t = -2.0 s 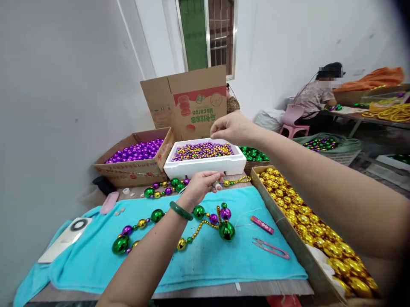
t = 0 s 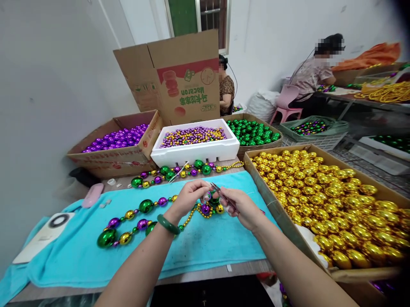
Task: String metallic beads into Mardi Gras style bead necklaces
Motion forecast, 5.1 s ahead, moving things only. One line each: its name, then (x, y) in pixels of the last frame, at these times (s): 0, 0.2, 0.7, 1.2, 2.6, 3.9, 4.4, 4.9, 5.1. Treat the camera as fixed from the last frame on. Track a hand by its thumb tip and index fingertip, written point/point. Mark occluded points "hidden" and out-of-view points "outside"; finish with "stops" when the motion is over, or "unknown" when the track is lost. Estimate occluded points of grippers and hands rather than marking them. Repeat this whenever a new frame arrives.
green, purple and gold bead necklace: (157, 215) (157, 215) (155, 215) (155, 215) (156, 215) (157, 216) (158, 216) (167, 215) (168, 214)
pink thread snips: (224, 196) (225, 197) (223, 197) (225, 196) (222, 198) (235, 198) (239, 200) (257, 185) (240, 193)
left hand: (211, 188)/(212, 193) (214, 190)/(215, 195) (217, 193)/(215, 198) (214, 193)/(215, 199) (214, 192)/(217, 197) (212, 190)/(215, 194) (207, 186)/(209, 190) (195, 173)/(197, 175) (192, 170)/(194, 171)
right hand: (220, 187)/(214, 197) (219, 188)/(216, 198) (218, 190)/(217, 200) (221, 188)/(219, 198) (220, 191)/(218, 201) (232, 187)/(229, 196) (237, 202)/(234, 199) (248, 183)/(247, 185) (241, 196)/(239, 197)

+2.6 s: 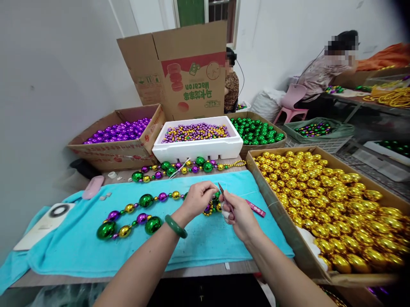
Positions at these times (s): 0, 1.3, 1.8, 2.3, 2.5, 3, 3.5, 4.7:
green, purple and gold bead necklace: (157, 211) (158, 211) (159, 211) (168, 211) (169, 210) (170, 213) (164, 217) (153, 217)
pink thread snips: (224, 196) (237, 197) (240, 199) (259, 185) (241, 192) hidden hidden hidden
left hand: (216, 190)/(219, 195) (214, 188)/(216, 192) (210, 183)/(212, 187) (198, 170)/(200, 172) (196, 166)/(197, 168) (200, 163)/(204, 167) (188, 154)/(191, 158) (182, 152)/(186, 156)
right hand: (223, 190)/(220, 199) (235, 186)/(231, 195) (238, 201)/(235, 198) (250, 182)/(248, 184) (242, 195)/(240, 196) (224, 186)/(219, 179) (218, 201)/(202, 194) (177, 170)/(178, 169)

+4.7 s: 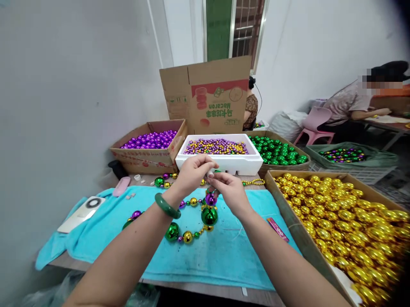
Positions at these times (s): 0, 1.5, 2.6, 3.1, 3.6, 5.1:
green, purple and gold bead necklace: (186, 217) (181, 217) hidden hidden (201, 192) (183, 209)
left hand: (215, 164)/(218, 167) (225, 200)/(222, 201) unknown
right hand: (208, 179)/(207, 178) (220, 182)/(222, 183) unknown

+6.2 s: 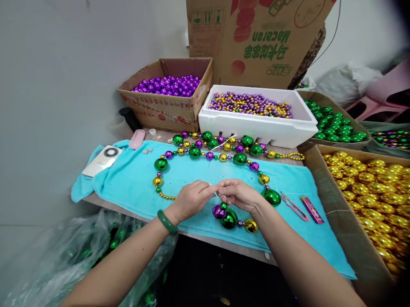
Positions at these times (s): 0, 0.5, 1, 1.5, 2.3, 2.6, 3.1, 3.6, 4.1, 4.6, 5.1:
green, purple and gold bead necklace: (215, 177) (214, 177) (215, 179) (215, 179) (218, 187) (216, 188) (216, 188) (218, 189) stops
left hand: (211, 194)/(218, 188) (211, 183)/(210, 187) (211, 195)/(221, 188) (212, 186)/(213, 189) (214, 188)/(210, 193) (214, 189)/(211, 193) (214, 192)/(218, 195) (219, 200)/(222, 205) (228, 207)/(229, 214) (217, 196)/(220, 200) (212, 190)/(216, 192)
right hand: (217, 192)/(218, 192) (216, 192)/(212, 191) (218, 195)/(219, 195) (218, 189)/(216, 189) (233, 201)/(232, 205) (235, 193)/(236, 196) (229, 184)/(235, 189) (229, 187)/(236, 188) (229, 183)/(237, 186) (232, 187)/(239, 189) (227, 196)/(233, 198)

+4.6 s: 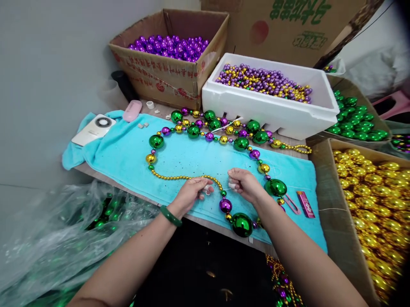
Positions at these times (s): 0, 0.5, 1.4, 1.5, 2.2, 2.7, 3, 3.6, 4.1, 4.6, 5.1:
left hand: (210, 179)/(213, 184) (206, 174)/(210, 176) (217, 193)/(219, 200) (217, 193)/(219, 200) (214, 184)/(213, 190) (211, 181)/(208, 187) (212, 185)/(211, 193) (214, 190)/(215, 194) (219, 193)/(217, 199) (212, 184)/(210, 190) (217, 191)/(215, 195)
right hand: (227, 173)/(235, 176) (220, 181)/(227, 183) (222, 170)/(231, 173) (222, 170)/(232, 172) (222, 175)/(231, 177) (221, 178)/(229, 180) (221, 178)/(230, 180) (222, 171)/(231, 174) (223, 167)/(232, 172) (221, 174)/(229, 178) (220, 173)/(228, 177)

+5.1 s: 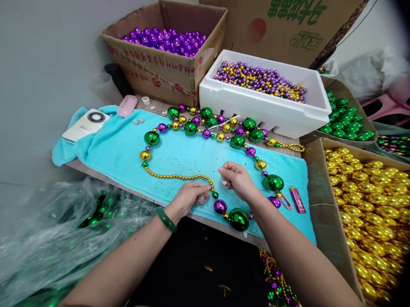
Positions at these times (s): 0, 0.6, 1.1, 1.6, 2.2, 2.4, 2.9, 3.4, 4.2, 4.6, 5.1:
left hand: (213, 188)/(211, 192) (214, 198)/(210, 204) (212, 199)/(207, 202) (209, 194)/(207, 196) (208, 187)/(208, 191) (205, 186)/(205, 191) (201, 186)/(204, 190) (199, 182)/(199, 169) (206, 176)/(208, 180) (205, 175)/(206, 176) (205, 178)/(208, 169)
right hand: (216, 170)/(224, 174) (212, 169)/(219, 174) (191, 224)/(193, 224) (219, 189)/(216, 190) (209, 193)/(209, 189) (213, 181)/(213, 182) (214, 182)/(214, 184) (227, 172)/(227, 174) (205, 165)/(200, 163) (210, 179)/(207, 181) (212, 169)/(208, 171)

